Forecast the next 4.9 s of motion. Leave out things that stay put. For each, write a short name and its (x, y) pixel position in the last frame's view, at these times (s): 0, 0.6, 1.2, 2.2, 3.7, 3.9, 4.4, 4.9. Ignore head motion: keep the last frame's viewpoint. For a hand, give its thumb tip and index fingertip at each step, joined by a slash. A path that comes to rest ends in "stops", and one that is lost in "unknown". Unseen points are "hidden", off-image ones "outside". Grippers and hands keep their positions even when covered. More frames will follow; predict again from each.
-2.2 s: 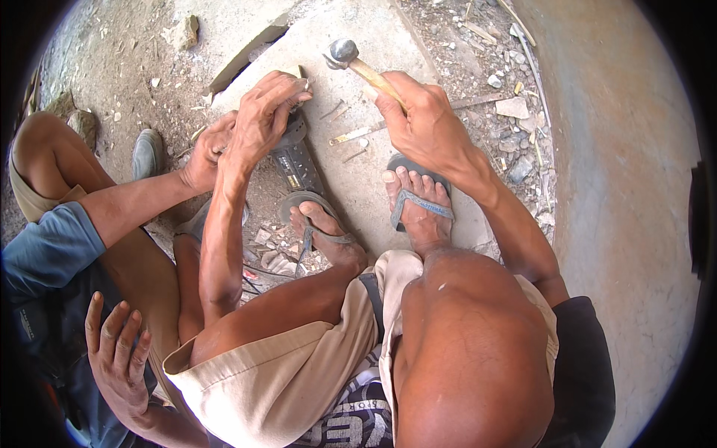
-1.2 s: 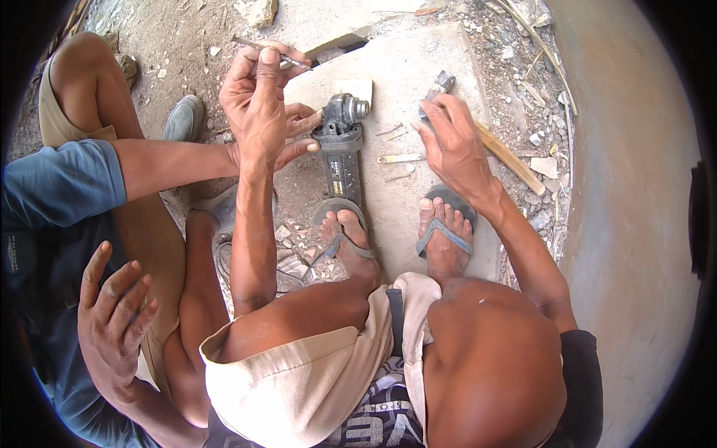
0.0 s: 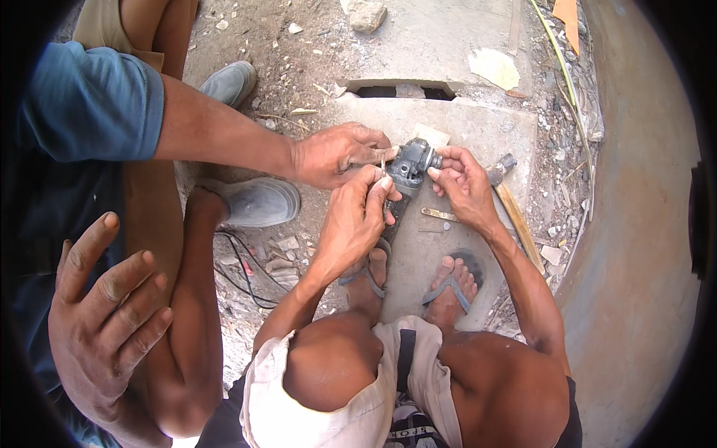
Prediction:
ball-peen hammer with wooden handle: (511, 206) (511, 206) (511, 206) (540, 198) (549, 187) (586, 196) (560, 176) (556, 186)
long metal nail: (383, 170) (399, 138) (437, 130) (456, 147) (455, 145) (452, 144) (454, 147) (454, 150)
black angle grinder: (394, 199) (401, 201) (414, 209) stops
left hand: (384, 179)/(388, 193) (405, 145)/(410, 150) (440, 147)/(438, 142) (448, 153)/(451, 150) (447, 155)/(447, 152) (445, 155)/(444, 153) stops
right hand: (433, 170)/(434, 155) (427, 170)/(435, 158) (458, 183)/(472, 163) (539, 203)/(525, 193) (551, 182)/(549, 155) (568, 179)/(564, 150) (556, 181)/(552, 156) (557, 185)/(565, 155)

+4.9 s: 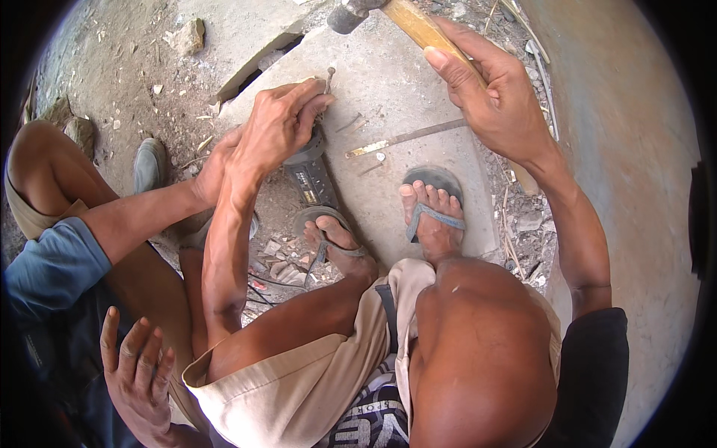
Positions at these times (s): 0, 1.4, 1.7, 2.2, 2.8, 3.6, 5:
ball-peen hammer with wooden handle: (443, 47) (423, 64) (474, 26) (438, 57) (448, 35) (420, 79) (555, 49)
right hand: (434, 45)/(431, 6) (441, 54)/(426, 17) outside (431, 69)/(427, 68) (446, 44)/(457, 74) (412, 91)/(431, 102) (531, 18)/(511, 42)

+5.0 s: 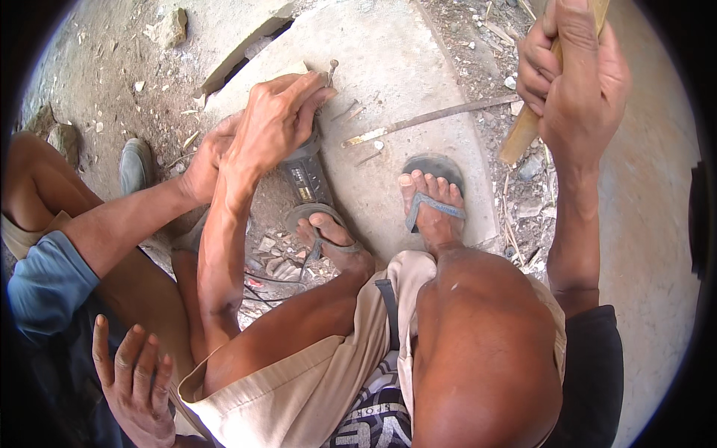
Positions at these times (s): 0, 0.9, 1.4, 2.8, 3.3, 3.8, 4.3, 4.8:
ball-peen hammer with wooden handle: (574, 39) (471, 53) (467, 70) (554, 49) (548, 52) (539, 31) (438, 91) (433, 81)
long metal nail: (330, 77) (324, 76) (331, 77) (333, 78) (336, 78) (340, 82) stops
left hand: (317, 94)/(326, 84) (319, 94)/(319, 86) (331, 93)/(325, 80) (322, 97)/(327, 87) (328, 93)/(331, 87) (331, 97)/(332, 83) stops
right hand: (550, 5)/(527, 28) (453, 67)/(465, 90) (454, 80)/(457, 102) (534, 11)/(503, 27) (501, 14)/(483, 33) (511, 8)/(499, 32) (428, 100)/(442, 119) (423, 91)/(437, 104)

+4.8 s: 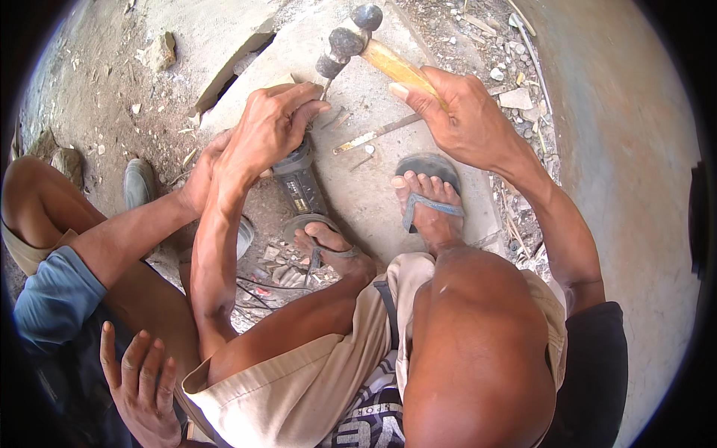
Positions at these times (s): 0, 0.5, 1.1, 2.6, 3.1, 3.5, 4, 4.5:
ball-peen hammer with wooden handle: (412, 81) (434, 53) (533, 44) (451, 36) (441, 56) (427, 78) (421, 86) (393, 78)
long metal nail: (325, 92) (321, 92) (327, 91) (319, 98) (322, 95) (304, 78) (266, 157) (285, 186)
left hand: (318, 107)/(320, 94) (314, 113)/(314, 99) (319, 108)/(319, 93) (313, 119)/(313, 105) (317, 111)/(313, 105) (307, 87)/(301, 93) (278, 167)/(272, 146) (307, 201)/(280, 192)
right hand: (402, 92)/(419, 103) (423, 59)/(427, 73) (530, 10)/(506, 32) (425, 44)/(438, 63) (427, 70)/(436, 92) (423, 96)/(434, 106) (429, 103)/(455, 106) (345, 138)/(341, 111)

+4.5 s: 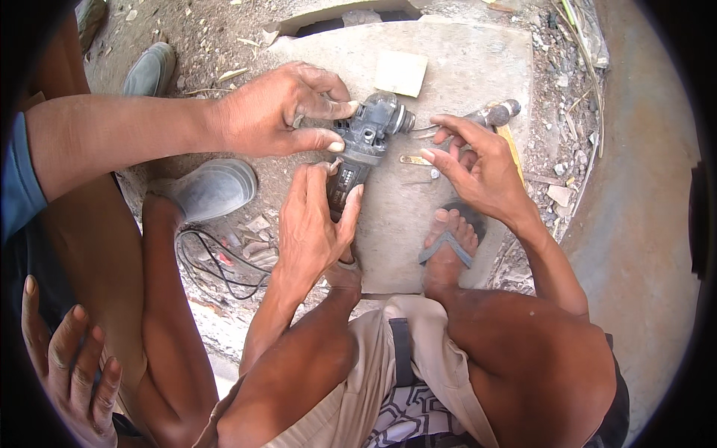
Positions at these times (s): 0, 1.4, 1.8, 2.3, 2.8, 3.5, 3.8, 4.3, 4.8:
long metal nail: (335, 166) (356, 96) (372, 114) (377, 115) (374, 116) (371, 116) stops
black angle grinder: (352, 170) (378, 143) (387, 142) (393, 143) (390, 143) (387, 146) stops
left hand: (352, 195)/(326, 170) (411, 129)/(370, 79) (418, 134)/(377, 78) stops
right hand: (431, 155)/(436, 126) (428, 102)/(427, 76) (437, 103)/(435, 84) (440, 103)/(438, 81) (440, 98)/(437, 79) (438, 102)/(440, 91) (440, 105)/(438, 81) (437, 103)/(436, 80) (434, 98)/(434, 79)

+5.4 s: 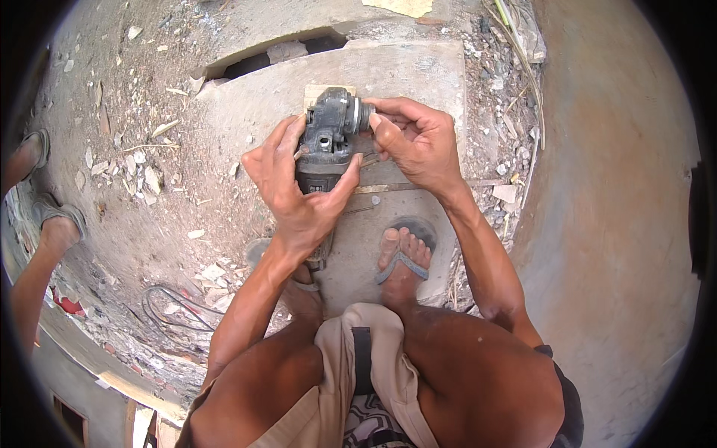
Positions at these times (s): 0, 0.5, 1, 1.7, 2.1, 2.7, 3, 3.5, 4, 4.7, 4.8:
long metal nail: (299, 153) (292, 152) (288, 151) (266, 154) (247, 148) (250, 143) (248, 132) (249, 133) (248, 132) stops
black angle grinder: (320, 179) (316, 179) (316, 179) (311, 181) (302, 188) (298, 187) (296, 182) stops
left hand: (350, 163)/(305, 116) (348, 163)/(302, 117) (346, 162)/(302, 118) (332, 159)/(282, 117) (290, 154)/(270, 119) (288, 151)/(275, 115) (284, 125)/(272, 106) (281, 128)/(271, 108) (280, 129)/(270, 110) (283, 132)/(268, 116) (283, 133)/(266, 117)
right hand: (368, 125)/(365, 105) (367, 132)/(360, 106) (362, 134)/(360, 108) (346, 129)/(358, 113) (307, 142)/(321, 114) (302, 144)/(308, 109) (307, 137)/(304, 110) (307, 133)/(301, 113) (304, 116)/(302, 118) (309, 127)/(300, 116) (309, 127)/(300, 116)

